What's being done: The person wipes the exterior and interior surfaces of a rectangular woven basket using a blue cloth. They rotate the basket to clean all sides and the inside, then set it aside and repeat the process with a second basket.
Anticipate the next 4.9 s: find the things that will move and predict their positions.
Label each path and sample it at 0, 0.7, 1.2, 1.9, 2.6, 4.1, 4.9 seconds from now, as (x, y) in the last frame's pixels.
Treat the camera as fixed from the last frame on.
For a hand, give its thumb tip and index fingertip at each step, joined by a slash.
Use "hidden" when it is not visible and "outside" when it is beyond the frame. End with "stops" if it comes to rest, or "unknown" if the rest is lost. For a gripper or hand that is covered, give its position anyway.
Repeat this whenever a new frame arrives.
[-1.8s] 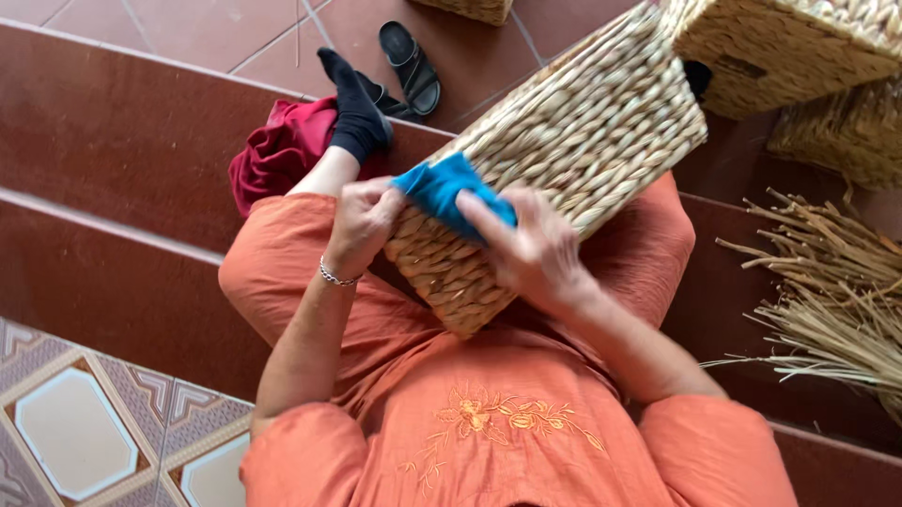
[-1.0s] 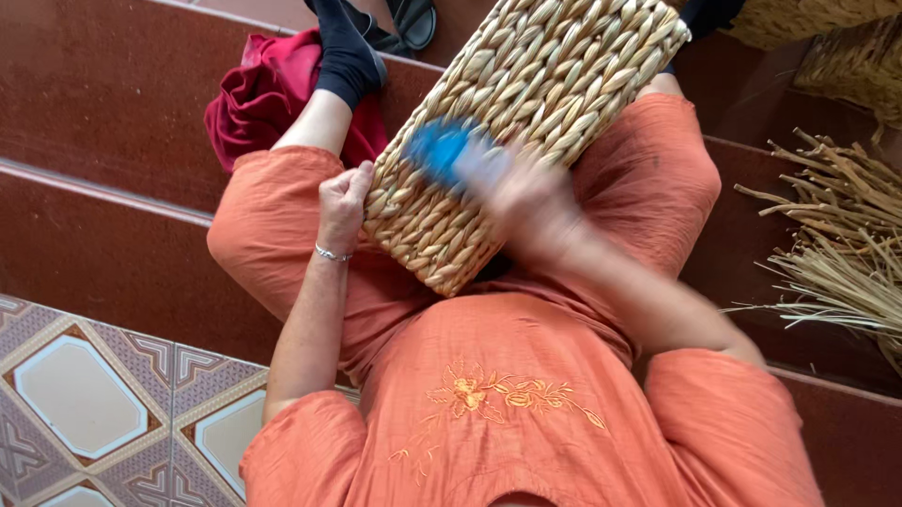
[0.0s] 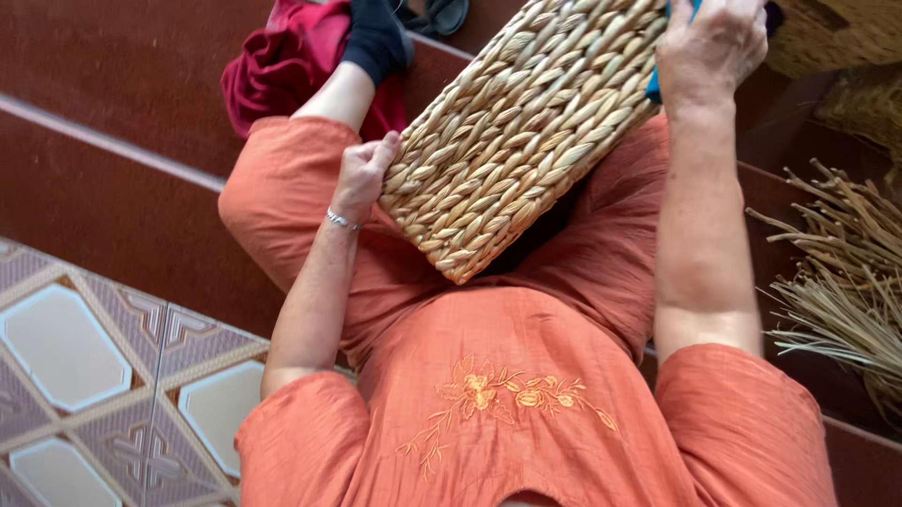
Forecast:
rectangular woven basket: (524, 124) (523, 123) (501, 142) (532, 118) (543, 123) (554, 113) (536, 116)
blue cloth: (660, 77) outside (680, 23) outside (534, 118) (531, 25) (658, 92)
left hand: (393, 135)/(405, 159) (384, 138)/(390, 137) (435, 248)/(416, 212) (356, 90)/(374, 84) (379, 110)/(387, 112) (377, 121)/(393, 118) (351, 106)/(396, 107)
right hand: outside (696, 16)/outside (687, 23)/(688, 2) outside (570, 158)/(572, 123) (565, 47)/(559, 21) (656, 124)/(681, 89)

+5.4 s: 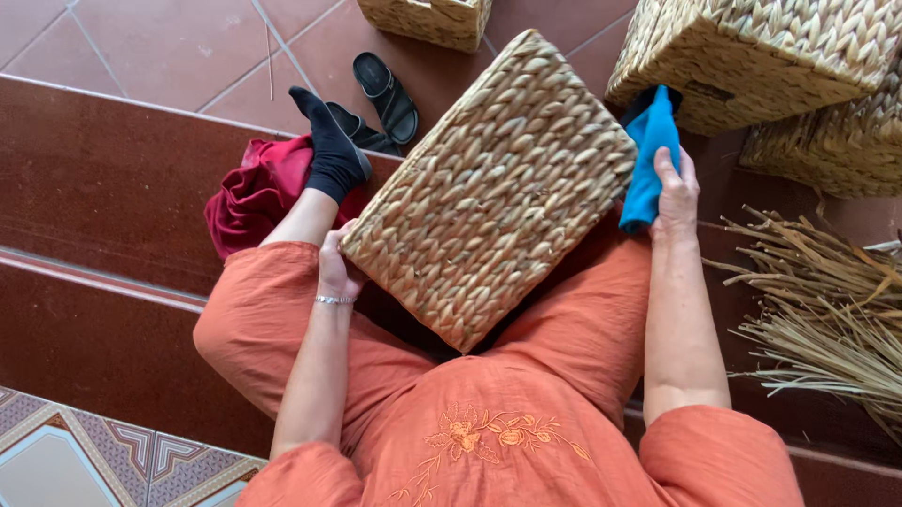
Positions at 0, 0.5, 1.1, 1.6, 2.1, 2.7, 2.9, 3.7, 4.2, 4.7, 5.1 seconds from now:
rectangular woven basket: (489, 190) (515, 201) (497, 159) (521, 22) outside outside outside outside outside outside hidden
rectangular woven basket: (754, 54) (754, 54) (754, 54) (754, 54) (754, 54) (754, 54) (754, 54) (764, 28) (565, 73) (454, 179) (445, 189)
blue cloth: (651, 155) (671, 126) (563, 245) (549, 265) (536, 290) (547, 286) (664, 240) (824, 127) (625, 210) (487, 304) (585, 202)
left hand: (347, 225)/(372, 208) (348, 276)/(314, 252) (425, 259)/(434, 249) (382, 89)/(386, 111) outside outside (481, 10)/outside (610, 15)/outside outside (462, 195)/(452, 169) (412, 293)/(394, 287)
right hand: (663, 147)/(665, 133) (670, 164)/(651, 151) (550, 246)/(546, 238) (562, 253)/(546, 254) (546, 284)/(529, 283) (562, 283)/(550, 268) (660, 252)/(668, 235) (831, 139)/(841, 118) (654, 219)/(623, 191) (491, 293)/(472, 289) (570, 224)/(600, 189)

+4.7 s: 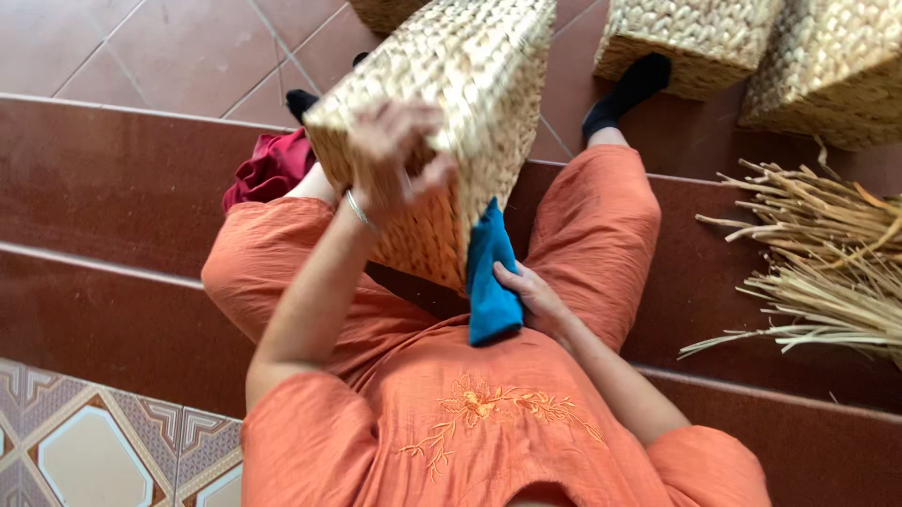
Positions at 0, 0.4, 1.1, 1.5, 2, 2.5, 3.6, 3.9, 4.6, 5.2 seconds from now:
rectangular woven basket: (440, 134) (436, 144) (479, 162) (475, 169) (477, 158) (480, 176) (480, 186) (463, 186) (462, 189) (474, 188)
blue cloth: (492, 275) (572, 155) (393, 206) (512, 64) (370, 254) (478, 102) (395, 239) (556, 126) (570, 92) (461, 124)
left hand: (449, 150)/(439, 128) (415, 258)/(397, 252) (333, 239)/(350, 230) (342, 224)/(357, 229) (348, 221)/(359, 245) (343, 222)/(358, 248) (339, 230)/(353, 252) (339, 229)/(353, 251) (342, 222)/(352, 241) (394, 153)/(399, 180)
right hand: (494, 262)/(478, 262) (560, 179)/(586, 140) (424, 236)/(404, 212) (518, 88)/(519, 51) (398, 287)/(376, 262) (488, 137)/(480, 109) (440, 252)/(414, 235) (554, 67)/(549, 30) (572, 84)/(568, 47) (492, 142)/(485, 120)

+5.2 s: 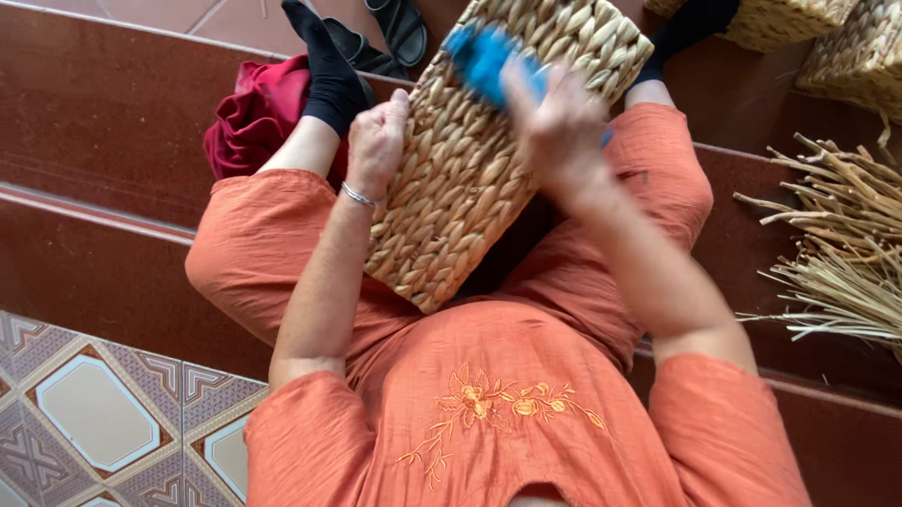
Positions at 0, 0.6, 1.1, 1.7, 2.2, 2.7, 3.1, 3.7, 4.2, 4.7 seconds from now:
rectangular woven basket: (496, 144) (501, 141) (484, 142) (538, 112) (577, 61) (636, 86) (634, 78) (615, 92) (631, 95) (658, 52)
blue cloth: (489, 65) (466, 159) (467, 213) (771, 63) (681, 120) (582, 148) (720, 30) outside (750, 37) (540, 193)
left hand: (402, 92)/(406, 124) (409, 94)/(410, 123) (412, 60)/(417, 62) outside/(484, 32) (415, 125)/(442, 109) (498, 128)/(496, 147) (531, 106)/(524, 121) (537, 146)/(536, 149) (558, 130)/(546, 145) (496, 52)/(490, 91)
right hand: (523, 90)/(519, 62) (510, 188)/(493, 156) (491, 242)/(472, 213) (756, 66)/(812, 29) (652, 152)/(704, 106) (605, 191)/(624, 150) (678, 106)/(736, 62) (781, 51)/(882, 7) (728, 104)/(806, 52) (549, 247)/(560, 211)

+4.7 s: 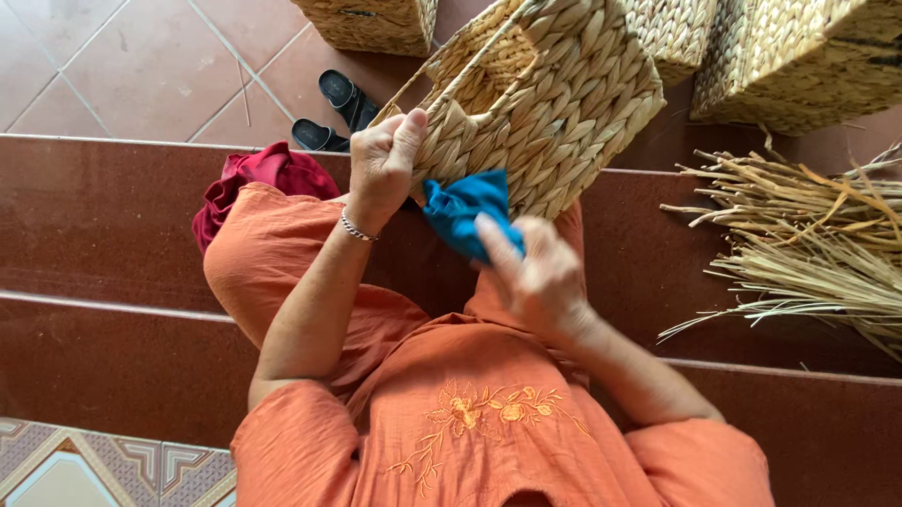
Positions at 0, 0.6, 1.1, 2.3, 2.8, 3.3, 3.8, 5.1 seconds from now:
rectangular woven basket: (536, 99) (507, 66) (474, 83) (434, 102) (380, 127) (370, 130) (358, 135) (452, 143)
blue cloth: (469, 211) (429, 161) outside (482, 10) (511, 32) (491, 41) (480, 46) (470, 169)
left hand: (417, 114)/(422, 145) (378, 69)/(400, 106) (379, 104)/(388, 131) (318, 119)/(333, 147) (259, 155)/(246, 131) (337, 144)/(327, 154) (337, 148)/(327, 156) (367, 229)/(376, 233)
right hand: (488, 257)/(486, 221) (455, 198)/(441, 167) outside (506, 70)/(521, 15) (484, 48)/outside (476, 80)/(491, 30) (468, 87)/(491, 44) (465, 206)/(480, 157)

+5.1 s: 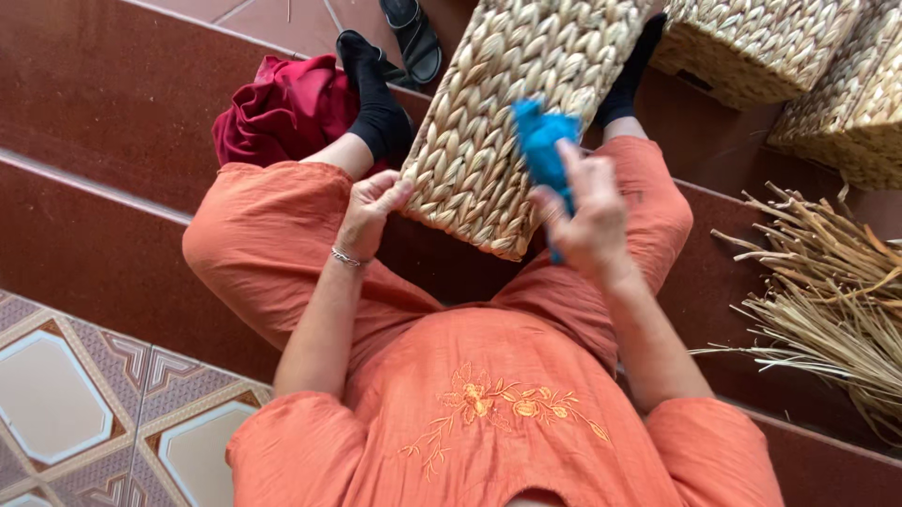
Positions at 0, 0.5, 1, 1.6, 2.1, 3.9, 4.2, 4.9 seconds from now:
rectangular woven basket: (524, 110) (508, 123) (515, 127) (507, 131) (513, 103) (489, 136) (518, 129) (509, 120)
blue cloth: (547, 152) (475, 110) (560, 48) (518, 81) (446, 220) (622, 57) (424, 210) (421, 231)
left hand: (407, 181)/(415, 188) (405, 172)/(413, 190) (408, 208)/(413, 207) (407, 196)/(413, 195) (422, 121)/(421, 111) (398, 171)/(410, 183) (401, 159)/(411, 171) (369, 144)/(404, 158)
right hand: (530, 192)/(562, 141) (509, 148)/(500, 120) (559, 101)/(569, 54) (549, 120)/(537, 87) (470, 257)/(444, 234) (546, 33)/outside (468, 237)/(457, 221) (455, 258)/(458, 243)

